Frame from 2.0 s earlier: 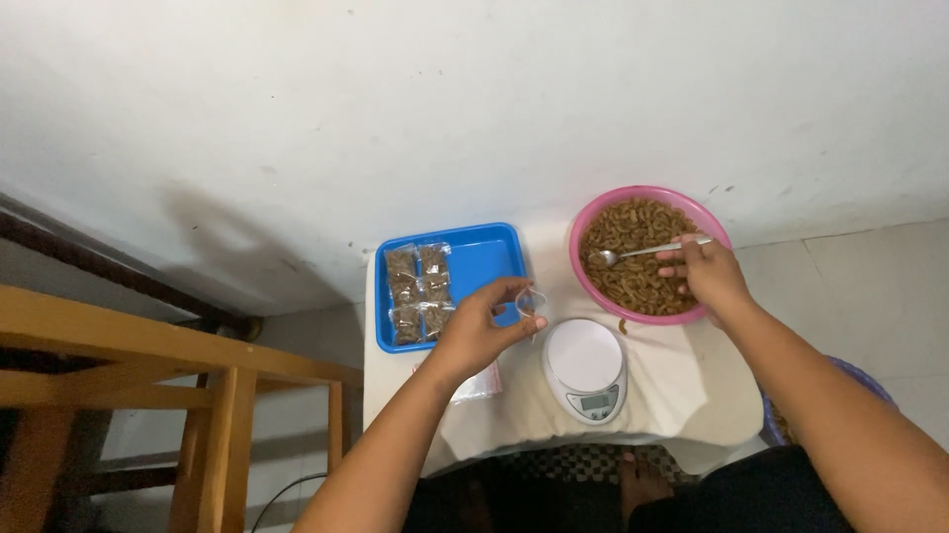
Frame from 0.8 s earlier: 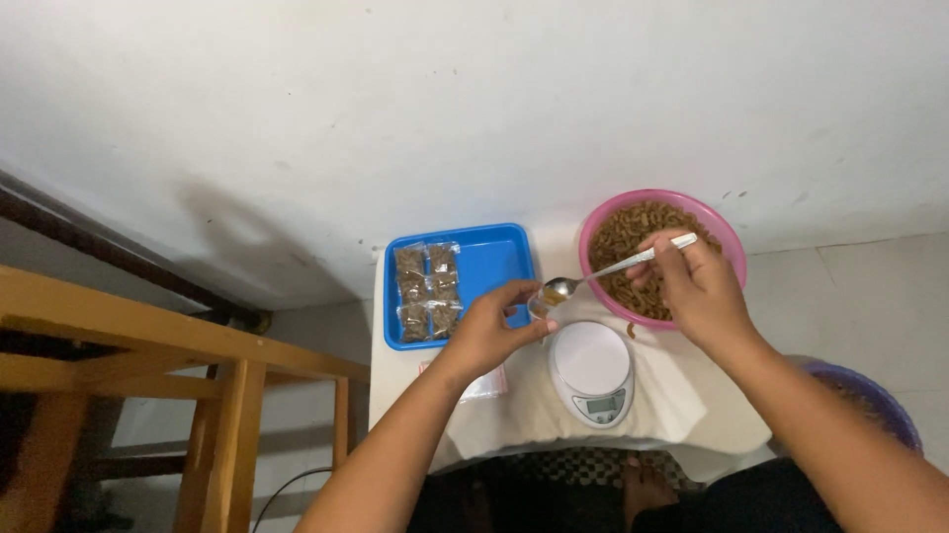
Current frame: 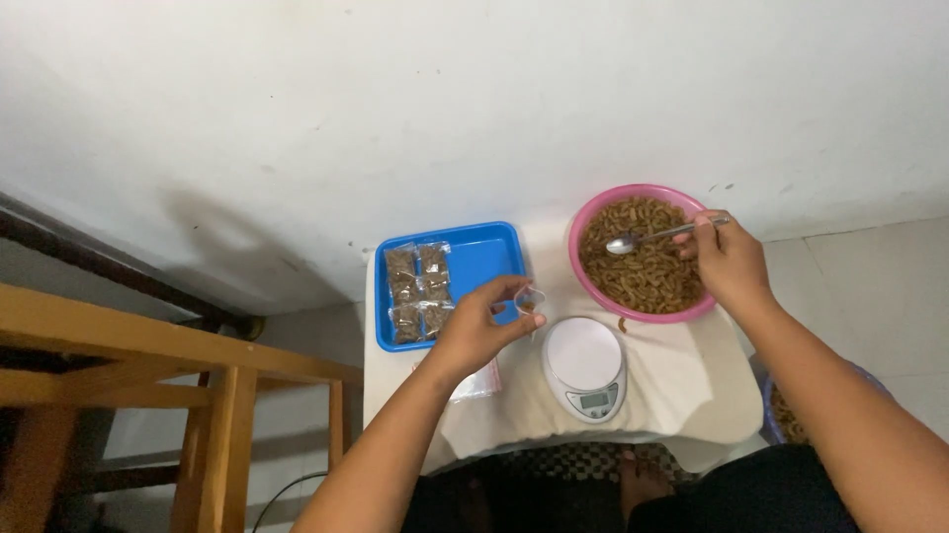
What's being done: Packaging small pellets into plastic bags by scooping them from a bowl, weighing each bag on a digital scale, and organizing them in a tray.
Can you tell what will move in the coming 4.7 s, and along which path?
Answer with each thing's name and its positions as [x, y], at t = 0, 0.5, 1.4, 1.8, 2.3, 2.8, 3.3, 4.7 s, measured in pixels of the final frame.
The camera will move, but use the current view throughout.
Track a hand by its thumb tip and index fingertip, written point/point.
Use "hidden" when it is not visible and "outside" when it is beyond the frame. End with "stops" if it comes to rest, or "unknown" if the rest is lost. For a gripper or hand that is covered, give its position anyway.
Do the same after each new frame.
metal spoon: [663, 234] [650, 246] [642, 233] [603, 265] [632, 232] [647, 247] [647, 246] [645, 225]
left hand: [545, 320]/[529, 282] [544, 320]/[528, 282] [547, 324]/[533, 284] [548, 322]/[530, 283] [536, 315]/[521, 276] [539, 313]/[523, 278] [539, 317]/[522, 278] [529, 302]/[520, 266]
right hand: [697, 218]/[686, 225] [685, 237]/[667, 239] [694, 218]/[669, 222] [635, 244]/[617, 250] [680, 220]/[658, 222] [677, 233]/[664, 238] [688, 237]/[671, 237] [694, 213]/[673, 214]

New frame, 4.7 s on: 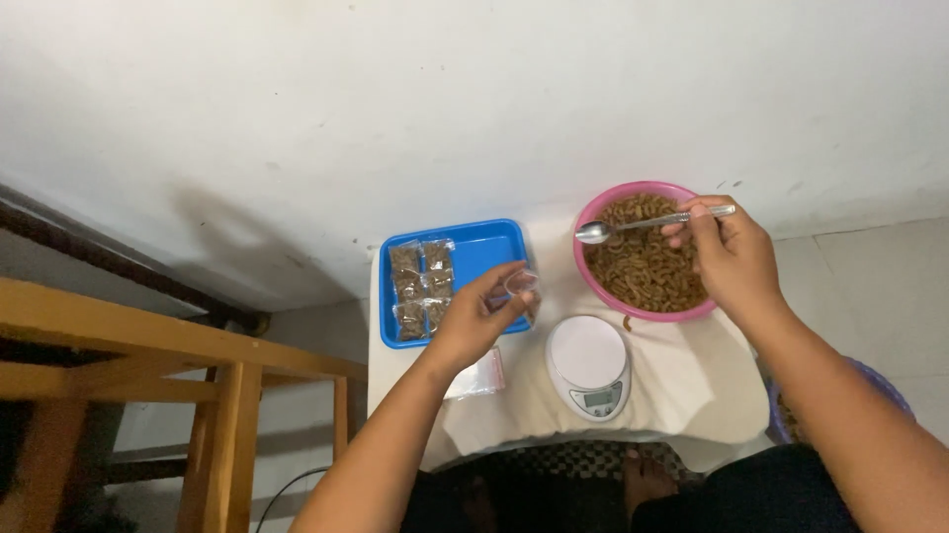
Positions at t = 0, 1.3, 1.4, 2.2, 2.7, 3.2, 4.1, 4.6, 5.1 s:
metal spoon: [649, 222] [648, 259] [648, 259] [648, 259] [648, 259] [635, 261] [650, 263] stops
small clear zip bag: [520, 290] [586, 336] [593, 332] [586, 354] [585, 349] [585, 349] [585, 349] [585, 358] [565, 340]
left hand: [532, 300]/[524, 263] [573, 314]/[574, 275] [591, 334]/[580, 303] [567, 340]/[572, 337] [527, 315]/[532, 294] [504, 307]/[507, 284] [511, 313]/[514, 292] [517, 324]/[521, 300] [570, 333]/[565, 310]
right hand: [700, 210]/[679, 211] [580, 328]/[576, 314] [589, 320]/[585, 308] [594, 341]/[597, 332] [626, 285]/[621, 273] [650, 272]/[646, 263] [588, 324]/[581, 300] [587, 335]/[589, 321] [579, 310]/[574, 301]

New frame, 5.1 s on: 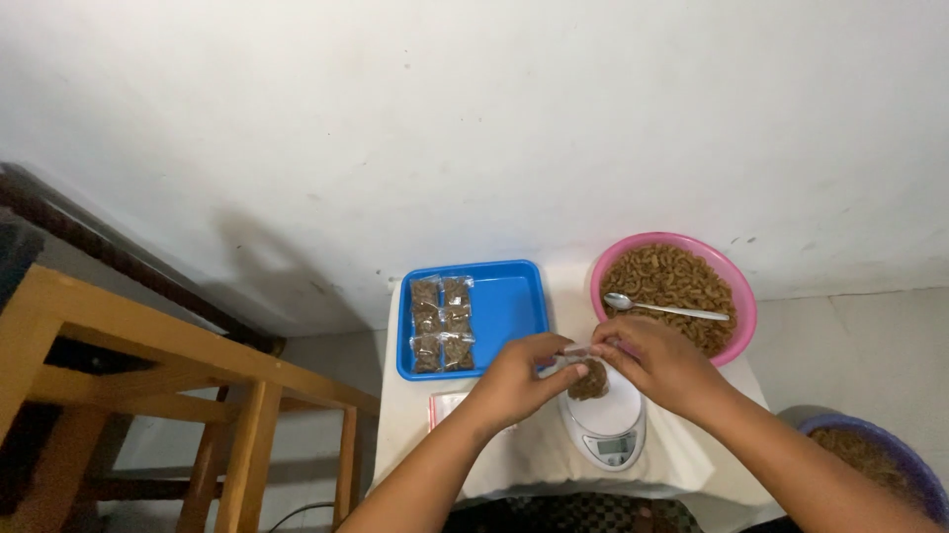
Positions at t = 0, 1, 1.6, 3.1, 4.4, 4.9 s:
left hand: [589, 370]/[584, 347] [585, 365]/[582, 343] [581, 356]/[586, 350] [584, 357]/[590, 359] [601, 392]/[602, 371] [599, 380]/[607, 382]
right hand: [597, 349]/[592, 339] [590, 359]/[579, 342] [595, 361]/[590, 343] [594, 361]/[592, 366] [592, 364]/[590, 333] [591, 368]/[589, 334]

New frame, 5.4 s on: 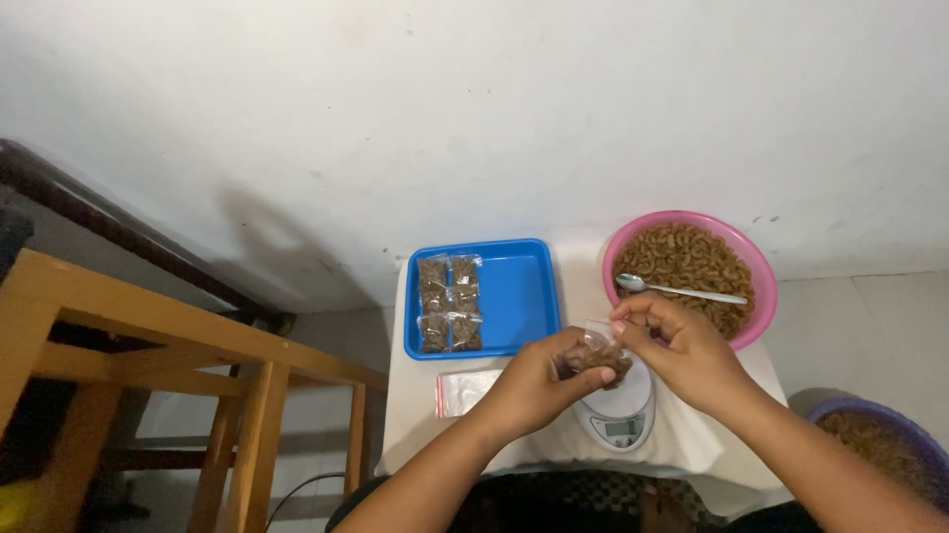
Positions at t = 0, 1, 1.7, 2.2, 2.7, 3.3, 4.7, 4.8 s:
small clear zip bag: [599, 352] [590, 350] [589, 350] [592, 349] [594, 347] [588, 342] [429, 288] [431, 297]
left hand: [611, 373]/[610, 357] [578, 329]/[590, 324] [563, 319]/[578, 335] [564, 323]/[577, 330] [568, 321]/[578, 326] [572, 327]/[572, 325] [415, 273]/[414, 284] [418, 284]/[415, 294]

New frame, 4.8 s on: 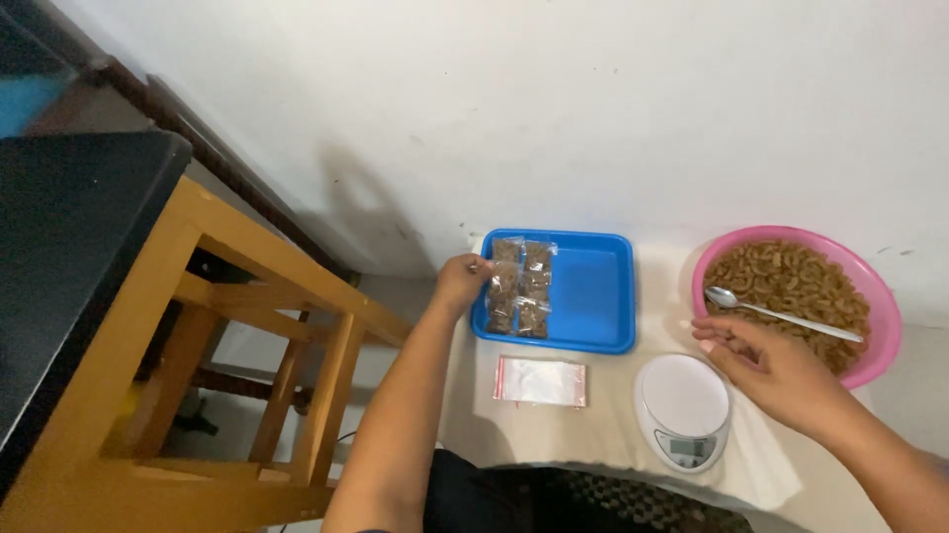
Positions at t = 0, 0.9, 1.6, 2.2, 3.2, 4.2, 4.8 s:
left hand: [492, 265]/[488, 275] [485, 264]/[486, 263] [502, 292]/[498, 264] [502, 289]/[503, 275] [489, 290]/[500, 283] [516, 396]/[519, 361] [496, 378]/[506, 354]
right hand: [706, 344]/[691, 324] [699, 343]/[686, 327] [699, 346]/[685, 327] [699, 345]/[684, 332] [703, 343]/[688, 325] [771, 325]/[761, 314] [763, 327]/[755, 316]

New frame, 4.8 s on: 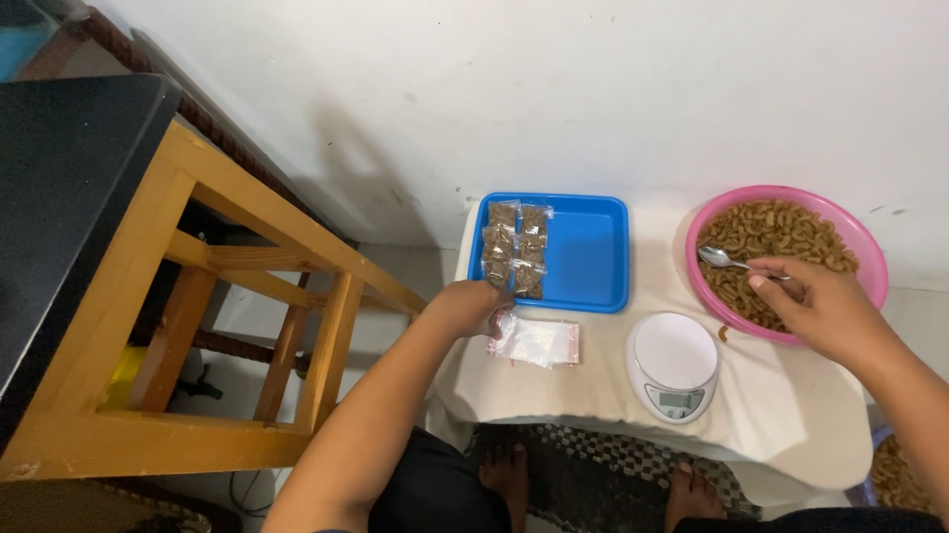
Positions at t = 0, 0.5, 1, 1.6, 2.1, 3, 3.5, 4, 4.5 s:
metal spoon: [762, 269] [763, 271] [789, 269] stops
empty clear zip bag: [526, 339] [516, 337] [594, 270] [654, 289] [647, 293] [646, 284] [650, 289] [647, 292] [649, 269]
left hand: [494, 337]/[504, 315] [497, 305]/[512, 301] [573, 264]/[570, 250] [678, 314]/[667, 278] [674, 315]/[664, 281] [661, 311]/[660, 265] [661, 310]/[661, 257] [651, 319]/[664, 259] [675, 310]/[666, 305]
right hand: [755, 281]/[748, 272] [750, 283]/[742, 272] [710, 295]/[702, 272] [659, 328]/[670, 305] [669, 324]/[659, 305] [674, 314]/[655, 300] [677, 315]/[670, 317] [667, 320]/[671, 331] [678, 303]/[672, 307]

